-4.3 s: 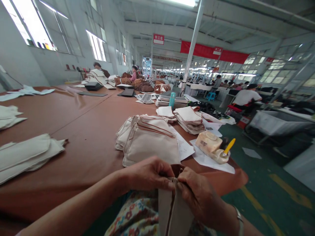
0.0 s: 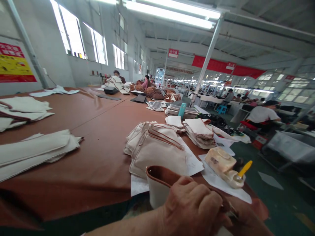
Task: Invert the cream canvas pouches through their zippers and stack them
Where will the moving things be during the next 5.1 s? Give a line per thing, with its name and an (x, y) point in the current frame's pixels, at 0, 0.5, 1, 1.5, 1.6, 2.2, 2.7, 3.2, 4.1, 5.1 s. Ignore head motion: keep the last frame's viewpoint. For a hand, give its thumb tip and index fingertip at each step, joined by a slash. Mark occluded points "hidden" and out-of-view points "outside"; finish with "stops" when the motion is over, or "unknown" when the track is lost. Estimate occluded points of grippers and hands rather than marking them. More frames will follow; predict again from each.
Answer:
cream canvas pouch with brown trim: (165, 190) (184, 121) (164, 134) (164, 134) (164, 134) (164, 134) (164, 134) hidden hidden hidden
cream canvas pouch with brown trim: (158, 157) (158, 157) (159, 162) (163, 164) (163, 165) (161, 171) (156, 177) (138, 202) (176, 207) (188, 222)
left hand: (223, 217)/(220, 211) (140, 146)/(137, 141) (170, 146)/(169, 144) (170, 153)/(169, 155) (169, 154)/(169, 156) (161, 158)/(166, 157) (149, 177)/(147, 179) (130, 209)/(120, 210) (163, 176)/(165, 179) (189, 198)/(186, 201)
right hand: (212, 217)/(207, 222) (201, 114)/(200, 113) (181, 138)/(180, 139) (194, 141)/(191, 142) (181, 140)/(179, 142) (171, 148)/(171, 147) (169, 148)/(169, 147) (169, 140)/(169, 137) (200, 198)/(197, 201) (193, 201)/(194, 203)

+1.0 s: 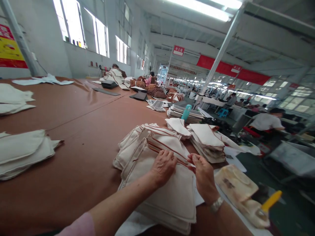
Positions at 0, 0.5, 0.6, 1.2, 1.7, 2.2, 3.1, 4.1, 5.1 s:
cream canvas pouch with brown trim: (160, 187) (168, 196) (166, 198) (164, 211) (157, 222) outside outside outside outside
left hand: (176, 165)/(175, 162) (177, 180)/(176, 183) (177, 182)/(175, 185) (165, 190)/(173, 187) (145, 228)/(141, 232) unknown
right hand: (193, 156)/(190, 156) (217, 169)/(210, 167) (197, 165)/(193, 165) (177, 168)/(177, 165) (174, 165)/(174, 162) (178, 161)/(177, 155) unknown

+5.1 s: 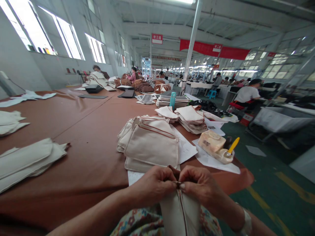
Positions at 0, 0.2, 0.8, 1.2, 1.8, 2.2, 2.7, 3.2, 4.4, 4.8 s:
cream canvas pouch with brown trim: (180, 211) (179, 212) (182, 218) (186, 216) (187, 218) (187, 219) (187, 215) (188, 213) (160, 224) (171, 215)
right hand: (179, 187)/(181, 189) (184, 191)/(183, 195) (194, 189)/(189, 195) (195, 185)/(195, 200) (200, 196)/(204, 208) (194, 192)/(203, 205) (191, 189)/(200, 200) (192, 187)/(200, 198) (190, 204)/(183, 198) (187, 188)/(189, 194)

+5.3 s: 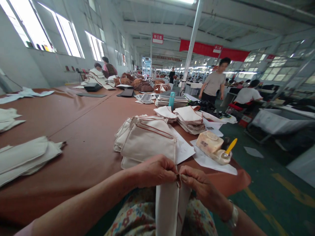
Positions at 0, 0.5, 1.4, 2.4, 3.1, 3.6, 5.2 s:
cream canvas pouch with brown trim: (172, 206) (179, 205) (175, 216) (179, 222) (162, 186) (160, 98) (148, 138)
left hand: (175, 180)/(177, 186) (177, 177)/(174, 186) (182, 176)/(181, 192) (173, 164)/(180, 198) (154, 163)/(154, 174) (143, 147)/(144, 138) unknown
right hand: (181, 176)/(182, 187) (180, 178)/(183, 184) (189, 199)/(180, 196) (189, 199)/(196, 212) (168, 205)/(159, 173) (175, 96)/(174, 97) (160, 151)/(160, 147)

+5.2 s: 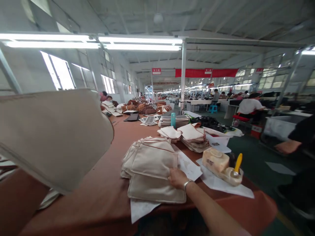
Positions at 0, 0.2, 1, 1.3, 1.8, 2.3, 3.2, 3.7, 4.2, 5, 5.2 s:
cream canvas pouch with brown trim: hidden hidden (175, 230) (188, 234) outside outside outside outside outside outside outside
right hand: (166, 173)/(166, 169) (172, 168)/(168, 163) (193, 207)/(190, 209) (191, 204)/(188, 209) (190, 215)/(191, 232) (186, 209)/(185, 221) (181, 213)/(185, 222) (184, 218)/(181, 223) outside (191, 231)/outside (193, 224)/outside

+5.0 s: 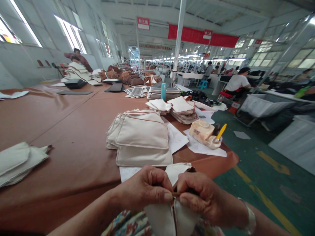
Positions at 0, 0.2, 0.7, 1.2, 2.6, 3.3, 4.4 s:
cream canvas pouch with brown trim: (172, 213) (174, 214) (173, 212) (162, 213) (167, 207) (178, 204) (174, 208)
left hand: (176, 201)/(170, 203) (180, 204)/(170, 204) (164, 199)/(162, 200) (172, 191)/(163, 185) (169, 191)/(173, 188) (175, 181)/(173, 184) (183, 185)/(172, 191)
right hand: (181, 200)/(185, 205) (184, 192)/(183, 202) (181, 196)/(188, 204) unknown

